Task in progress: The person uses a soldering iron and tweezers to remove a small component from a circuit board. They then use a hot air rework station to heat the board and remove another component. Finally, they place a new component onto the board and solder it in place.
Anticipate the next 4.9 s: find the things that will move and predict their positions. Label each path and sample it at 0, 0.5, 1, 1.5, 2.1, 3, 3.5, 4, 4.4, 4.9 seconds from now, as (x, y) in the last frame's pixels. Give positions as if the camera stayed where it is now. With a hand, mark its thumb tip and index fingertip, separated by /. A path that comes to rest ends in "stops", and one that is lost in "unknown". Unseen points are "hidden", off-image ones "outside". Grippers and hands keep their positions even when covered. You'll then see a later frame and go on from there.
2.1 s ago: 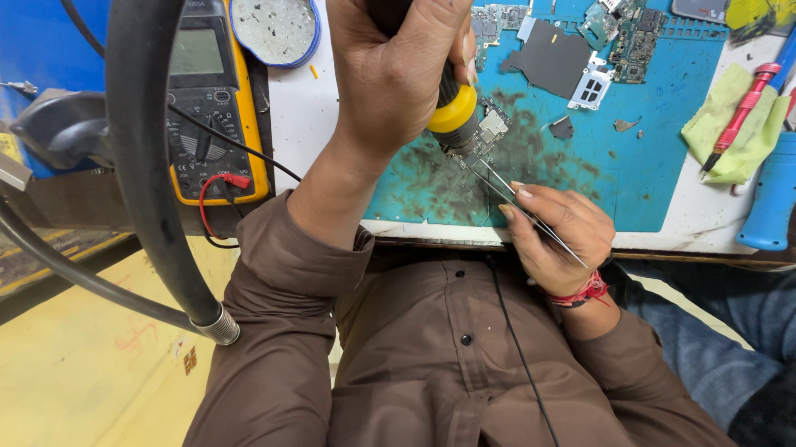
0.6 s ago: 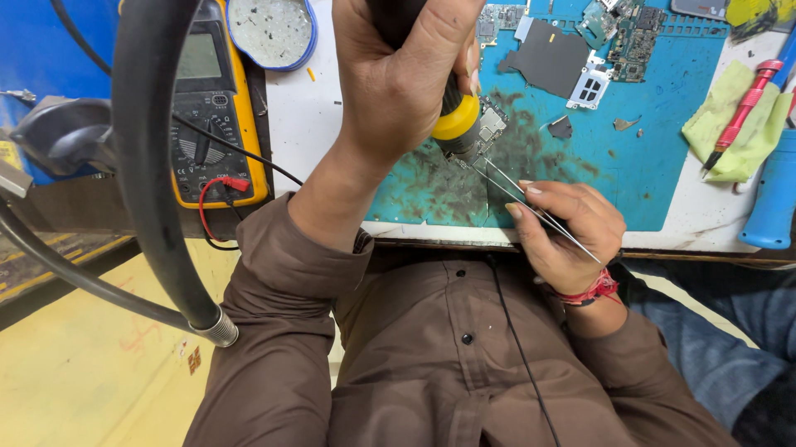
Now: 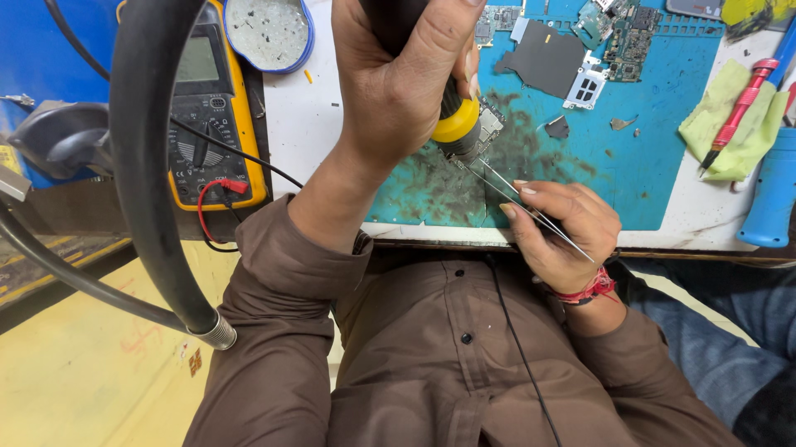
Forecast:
black and yellow hot air gun: (453, 115) (447, 112) (444, 110) (442, 108) (447, 110) (451, 115) (448, 113) (446, 113) (432, 109) (276, 200)
metal tweezers: (534, 211) (532, 210) (533, 210) (533, 212) (532, 212) (530, 213) (529, 212) (532, 213) (553, 209) (566, 196)
left hand: (464, 3)/(483, 20) outside/(468, 27) outside/(466, 22) outside/(456, 21) outside/(458, 39) outside/(458, 42) outside/(453, 39) outside/(450, 41) outside/(411, 36) (31, 311)/(153, 232)
right hand: (509, 204)/(526, 193) (507, 204)/(526, 192) (508, 203)/(526, 192) (509, 204)/(526, 193) (507, 204)/(524, 193) (507, 204)/(522, 195) (506, 205)/(522, 196) (508, 206)/(523, 196) (529, 201)/(547, 191) (546, 187)/(562, 179)

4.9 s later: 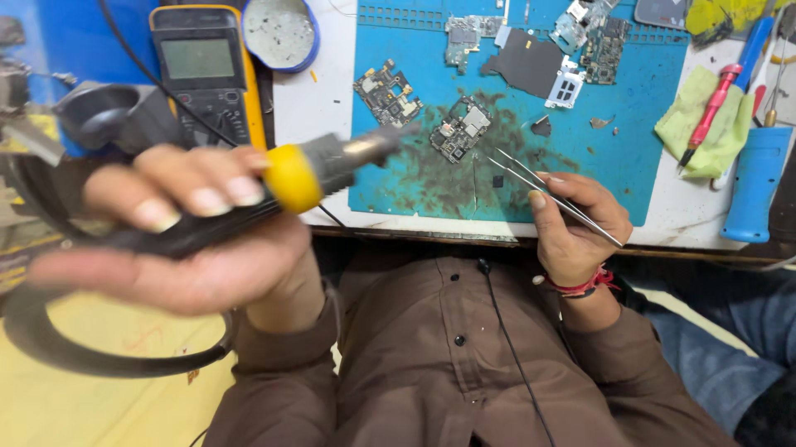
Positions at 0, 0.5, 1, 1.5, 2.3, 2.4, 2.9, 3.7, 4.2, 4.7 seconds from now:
black and yellow hot air gun: (280, 181) (16, 97) (72, 77) (103, 112) (105, 130) stops
metal tweezers: (557, 200) (560, 193) (564, 188) (560, 191) (588, 134) (588, 127) (566, 116) (609, 205) (564, 227) (565, 208)
circuit board with silver shield: (460, 129) (460, 129) (460, 129) (460, 129) (460, 129) (460, 129) (466, 118) (609, 97) stops
circuit board with gold patches: (388, 94) (388, 94) (388, 94) (388, 94) (388, 94) (388, 94) (386, 90) (423, 127) (448, 152) (451, 138)
small black chip: (498, 181) (498, 181) (498, 181) (498, 181) (498, 181) (498, 181) (498, 181) (498, 181) (498, 181) (504, 162)
left hand: (52, 272)/(167, 207) (36, 226)/(22, 147) (87, 187)/(65, 137) (149, 218)/(196, 171) (421, 162)/(416, 130) (425, 163)/(422, 132) (419, 165)/(426, 130) (427, 157)/(390, 105) (430, 177)/(422, 119) (403, 119)/(342, 75)
right hand: (538, 192)/(553, 183) (541, 185)/(556, 175) (545, 181)/(560, 171) (541, 185)/(558, 174) (565, 128)/(572, 124) (563, 121)/(568, 118) (545, 112)/(546, 105) (601, 184)/(612, 178) (542, 209)/(552, 204) (544, 198)/(562, 190)

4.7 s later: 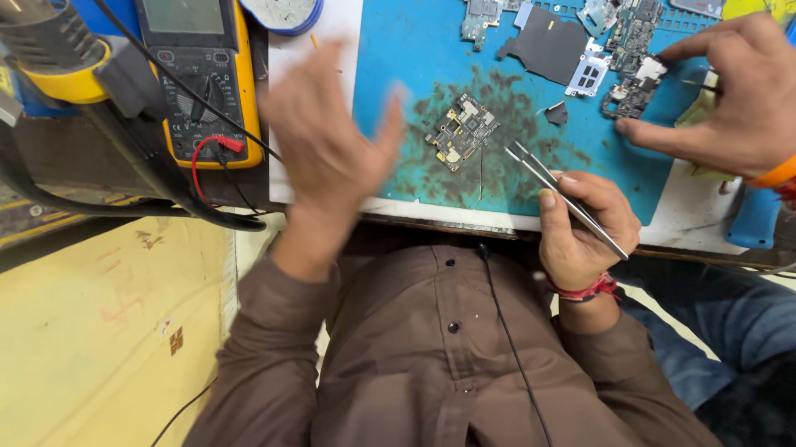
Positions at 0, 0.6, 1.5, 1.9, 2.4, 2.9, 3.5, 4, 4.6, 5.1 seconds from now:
metal tweezers: (568, 201) (581, 191) (529, 200) (538, 195) (540, 195) (533, 193) (530, 191) (573, 179) (550, 173) (549, 176)
round blue flux tin: (281, 10) (296, 12) (449, 162) (449, 163) (450, 163) (450, 163) (452, 162) (427, 147) (356, 91) (356, 91)
left hand: (407, 94)/(344, 41) (327, 18)/outside (473, 190)/(429, 111) (473, 190)/(428, 112) (474, 190)/(431, 113) (475, 190)/(431, 113) (474, 190)/(433, 113) (455, 173)/(390, 93) (464, 165)/(438, 116) (473, 169)/(446, 127)
right hand: (548, 189)/(567, 182) (561, 185)/(584, 173) (500, 187)/(518, 183) (508, 191)/(533, 182) (512, 194)/(537, 184) (501, 190)/(524, 182) (500, 190)/(525, 180) (541, 177)/(563, 170) (522, 161)/(536, 155) (524, 164)/(537, 157)

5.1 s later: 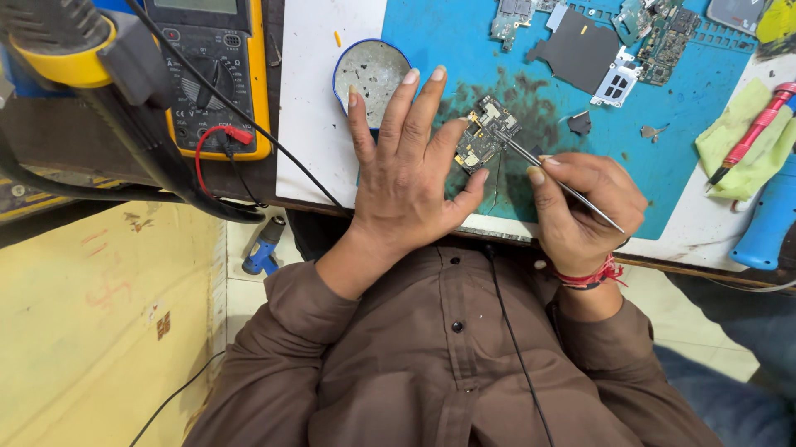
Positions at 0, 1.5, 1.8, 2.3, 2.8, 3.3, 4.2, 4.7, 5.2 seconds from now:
metal tweezers: (560, 183) (556, 182) (565, 186) (543, 189) stops
right hand: (535, 168)/(549, 162) (531, 170)/(547, 163) (540, 179)/(556, 171) (529, 191)/(539, 176) stops

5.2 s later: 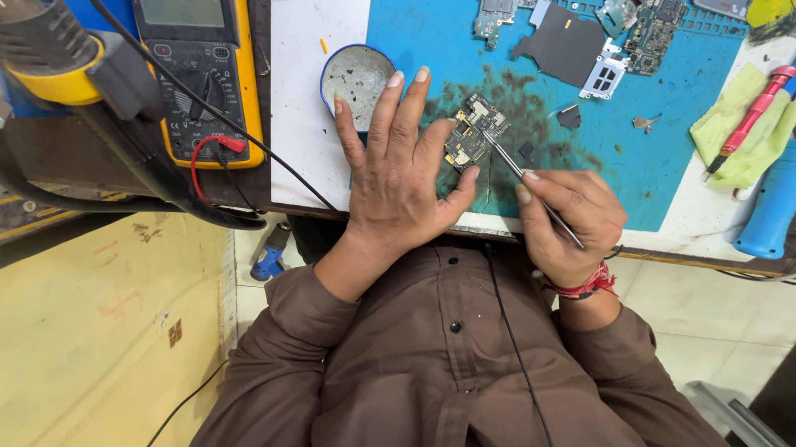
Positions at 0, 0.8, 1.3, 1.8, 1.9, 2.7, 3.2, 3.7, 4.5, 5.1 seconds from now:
metal tweezers: (534, 189) (707, 80) (705, 70) stops
grey soldering iron: hidden hidden hidden (587, 138) (637, 127) (561, 202) stops
left hand: (473, 166)/(446, 126) (367, 66)/(340, 26) unknown
right hand: (526, 184)/(532, 173) (632, 142)/(673, 120) (611, 154)/(642, 144) (563, 116)/(592, 89) (623, 106)/(646, 69) (520, 164)/(536, 161) (522, 169)/(534, 168) (522, 168)/(534, 168) (519, 169)/(531, 166) (528, 172)/(542, 163)

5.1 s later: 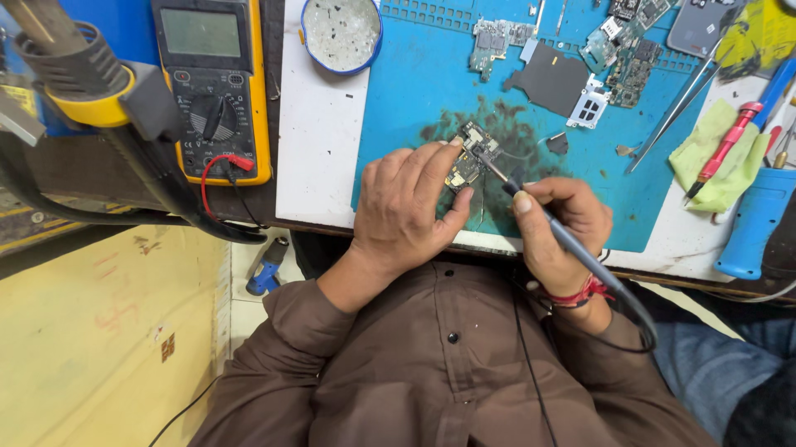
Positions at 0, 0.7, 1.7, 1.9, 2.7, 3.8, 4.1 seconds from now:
right hand: (521, 193)/(534, 185) (509, 195)/(519, 196) (510, 193)/(520, 193) (510, 193)/(520, 193) (508, 194)/(517, 192) (508, 190)/(526, 182) (506, 194)/(519, 188)

